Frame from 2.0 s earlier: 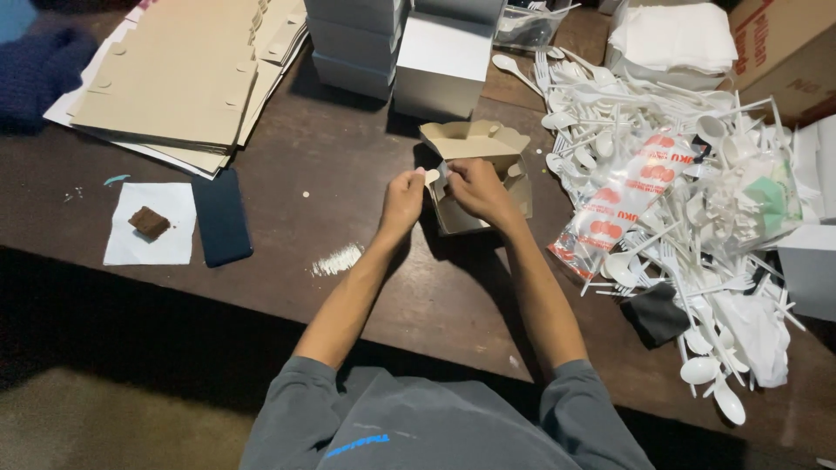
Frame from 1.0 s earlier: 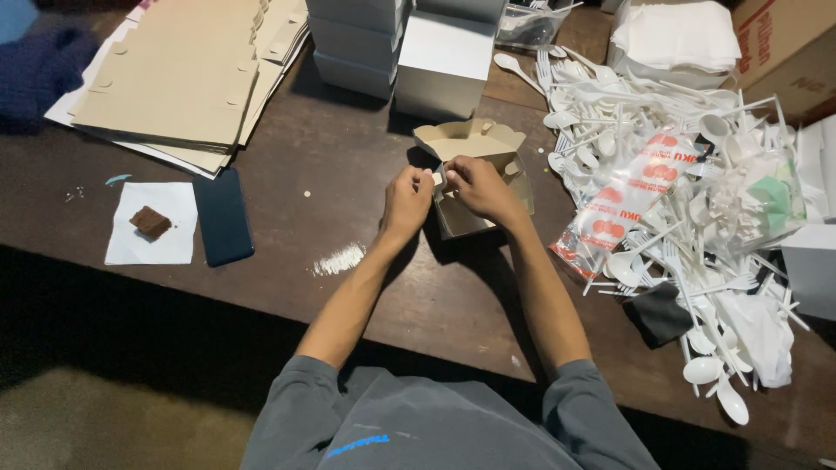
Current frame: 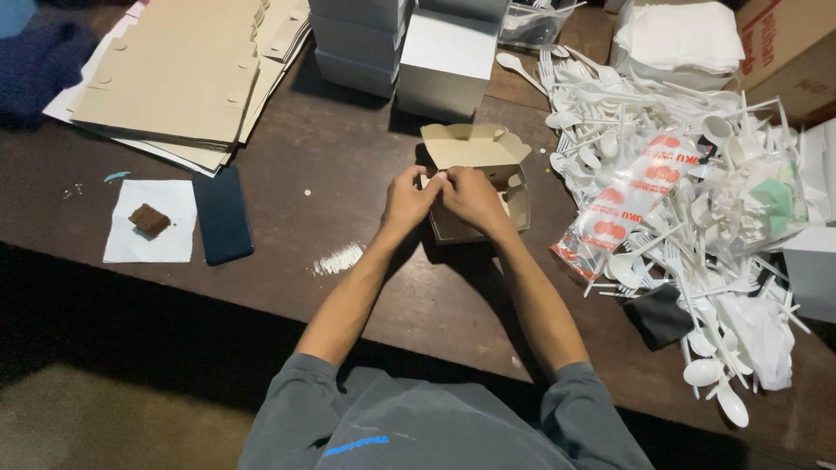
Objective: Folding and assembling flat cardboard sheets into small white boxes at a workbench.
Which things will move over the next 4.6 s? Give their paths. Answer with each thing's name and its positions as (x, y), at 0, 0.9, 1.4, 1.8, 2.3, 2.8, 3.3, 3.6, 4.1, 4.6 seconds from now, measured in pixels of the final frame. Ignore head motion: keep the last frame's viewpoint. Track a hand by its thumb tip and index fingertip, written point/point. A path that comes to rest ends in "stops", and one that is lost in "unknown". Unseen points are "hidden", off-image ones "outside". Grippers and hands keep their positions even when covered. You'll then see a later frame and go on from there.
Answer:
white cardboard box with brown interior: (478, 180) (463, 188) (477, 187) (472, 187) (468, 185) (458, 198) (460, 206) (468, 208) stops
left hand: (446, 176)/(433, 173) (438, 179)/(403, 151) (435, 192)/(429, 151) (447, 186)/(410, 148) (456, 185)/(433, 147) (418, 150)/(408, 148) (414, 148)/(416, 150) (439, 144)/(414, 109) (431, 144)/(434, 113) (443, 146)/(437, 110)
right hand: (441, 179)/(444, 186) (465, 166)/(467, 168) (516, 180)/(514, 181) (506, 197)/(509, 165) (501, 191)/(503, 172) (495, 183)/(510, 202) (508, 158)/(513, 156) (524, 146)/(523, 136) (523, 150)/(523, 122) (520, 154)/(521, 126)

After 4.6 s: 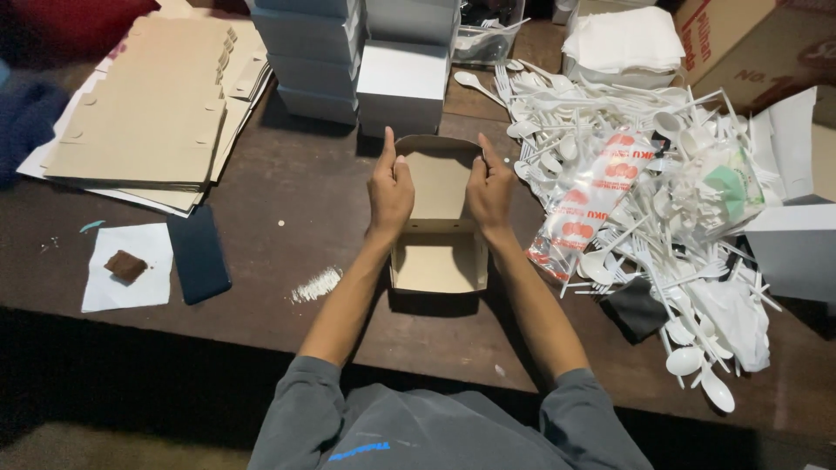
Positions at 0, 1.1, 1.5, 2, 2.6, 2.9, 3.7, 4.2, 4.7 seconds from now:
white cardboard box with brown interior: (438, 219) (440, 222) (436, 220) (448, 227) (452, 222) (452, 229) (444, 210) (444, 198) (447, 198)
left hand: (402, 164)/(392, 131) (404, 161)/(413, 151) (395, 153)/(395, 127) (403, 201)/(401, 163) (422, 201)/(422, 183) (401, 226)/(421, 198) (416, 242)/(410, 187) (416, 239)/(408, 189) (421, 244)/(410, 192)
right hand: (477, 164)/(475, 137) (483, 154)/(470, 145) (480, 155)/(476, 130) (496, 172)/(482, 139) (501, 194)/(484, 176) (497, 212)/(488, 186) (479, 238)/(476, 217) (457, 241)/(493, 198) (428, 254)/(502, 194)

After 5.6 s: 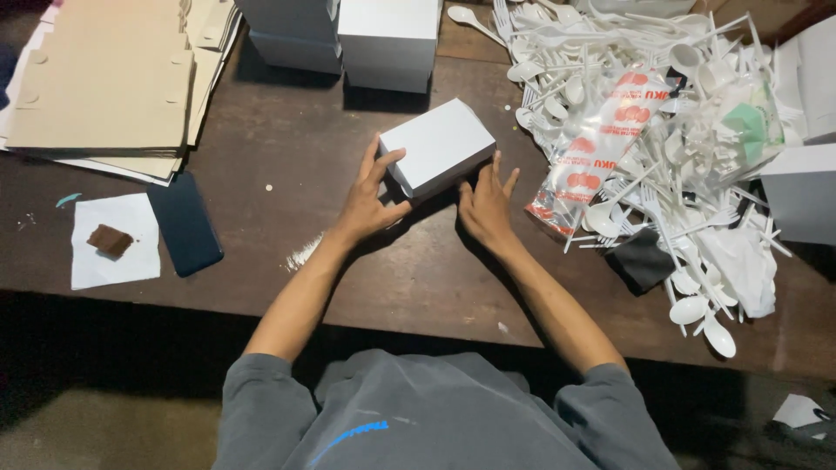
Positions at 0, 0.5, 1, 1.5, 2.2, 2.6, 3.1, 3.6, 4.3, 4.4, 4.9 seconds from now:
white cardboard box with brown interior: (438, 150) (434, 150) (431, 155) (435, 155) (437, 163) (435, 163) (437, 165) (432, 163) (422, 160) (423, 159) (433, 157)
left hand: (412, 206)/(404, 153) (419, 203)/(398, 144) (415, 191)/(391, 140) (412, 202)/(397, 149) (418, 209)/(405, 159) (407, 152)/(388, 126) (419, 166)/(388, 124) (417, 163)/(390, 123) (381, 150)/(372, 126) (384, 149)/(372, 125) (432, 195)/(424, 156)
right hand: (468, 189)/(485, 149) (465, 177)/(478, 151) (470, 171)/(468, 167) (477, 176)/(476, 165) (465, 180)/(487, 141) (456, 150)/(483, 115) (467, 149)/(478, 105) (467, 149)/(464, 119) (431, 192)/(458, 131) (433, 188)/(457, 132) (446, 193)/(454, 148)

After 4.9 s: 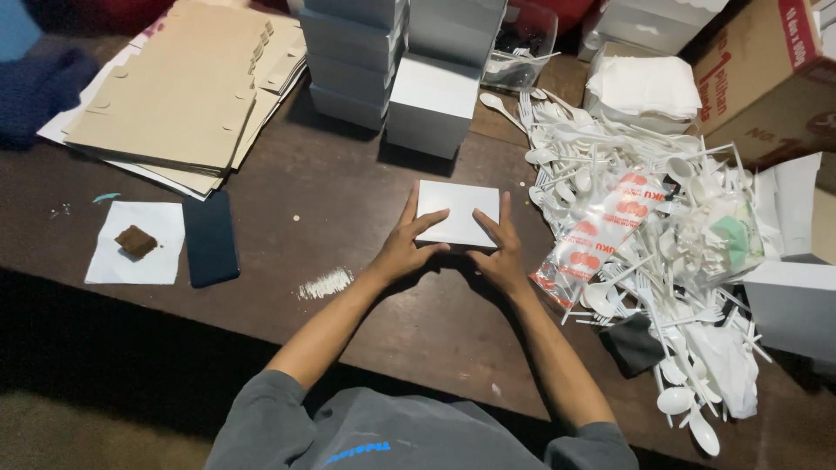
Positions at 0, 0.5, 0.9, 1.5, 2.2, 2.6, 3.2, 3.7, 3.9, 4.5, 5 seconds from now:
white cardboard box with brown interior: (457, 215) (460, 212) (468, 133) (438, 59) stops
flat die-cut cardboard sheet: (176, 85) (176, 85) (176, 85) (176, 85) (176, 85) (176, 85) (176, 85) (174, 78) (170, 72) (203, 46) (193, 83)
left hand: (450, 249)/(450, 213) (450, 243)/(452, 221) (416, 138)/(413, 110) (399, 82)/(379, 80) (419, 98)/(392, 82) (328, 107)/(319, 91) (225, 167)/(217, 148) (208, 137)/(206, 143) (192, 128)/(191, 130) (111, 53)/(103, 46) (240, 131)/(229, 130)
right hand: (462, 250)/(476, 211) (459, 242)/(471, 213) (459, 175)/(494, 144) (427, 107)/(500, 56) (444, 134)/(481, 79) (437, 125)/(510, 98) (362, 224)/(372, 183) (361, 220)/(372, 193) (362, 219)/(372, 193) (364, 218)/(373, 194) (286, 172)/(291, 108)

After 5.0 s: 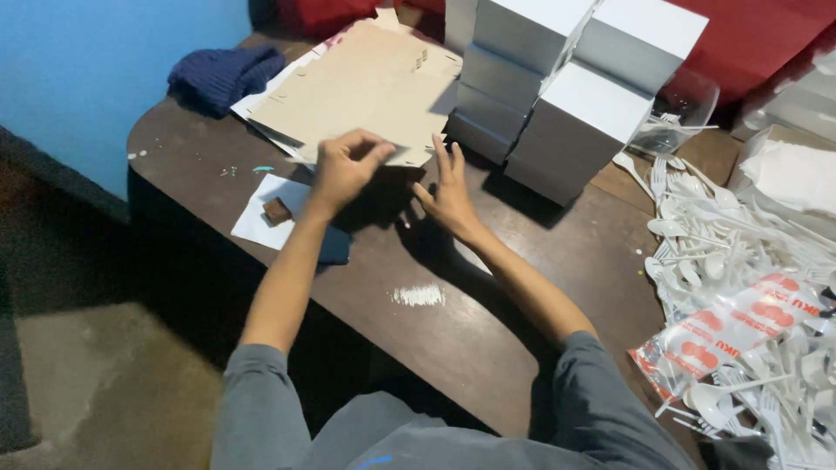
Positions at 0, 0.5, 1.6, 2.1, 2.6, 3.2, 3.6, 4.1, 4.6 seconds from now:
flat die-cut cardboard sheet: (372, 98) (372, 153) (615, 228) (605, 285) (601, 286) (600, 295) (600, 297) (598, 301) (603, 312)
left hand: (398, 145)/(390, 143) (303, 175)/(281, 173) (535, 180)/(513, 178) (543, 257)/(557, 238) (549, 266)/(556, 245) (576, 241)/(560, 204) (596, 226)/(568, 209) (563, 249)/(572, 226) (548, 359)/(572, 302)
right hand: (413, 187)/(437, 133) (433, 180)/(424, 164) (734, 255)/(775, 244) (652, 321)/(648, 299) (671, 320)/(655, 297) (591, 304)/(611, 294) (590, 303)/(612, 292) (589, 306)/(611, 294) (572, 330)/(596, 300)

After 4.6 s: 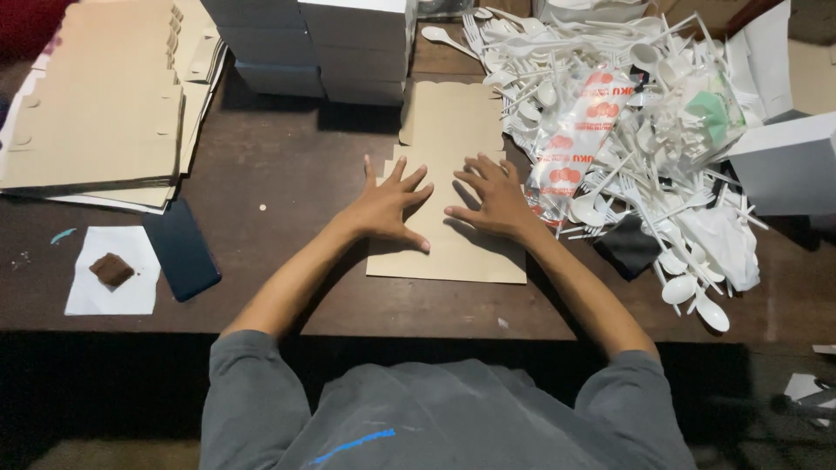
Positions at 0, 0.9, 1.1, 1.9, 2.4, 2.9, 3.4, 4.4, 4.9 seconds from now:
flat die-cut cardboard sheet: (448, 183) (447, 172) (449, 172) (450, 169) (445, 185) (426, 196) (429, 197) (423, 195) (423, 192)
left hand: (435, 251)/(435, 189) (403, 175)/(422, 193) (425, 212)/(422, 192) (433, 242)/(439, 201) (425, 267)/(424, 224) (429, 280)/(429, 209) (425, 283)/(431, 205) (400, 203)/(365, 165) (387, 174)/(353, 140)
right hand: (446, 214)/(455, 175) (440, 234)/(442, 224) (442, 210)/(444, 204) (454, 242)/(458, 188) (453, 261)/(453, 218) (425, 275)/(424, 221) (459, 271)/(455, 205) (450, 235)/(462, 189) (450, 219)/(470, 168)

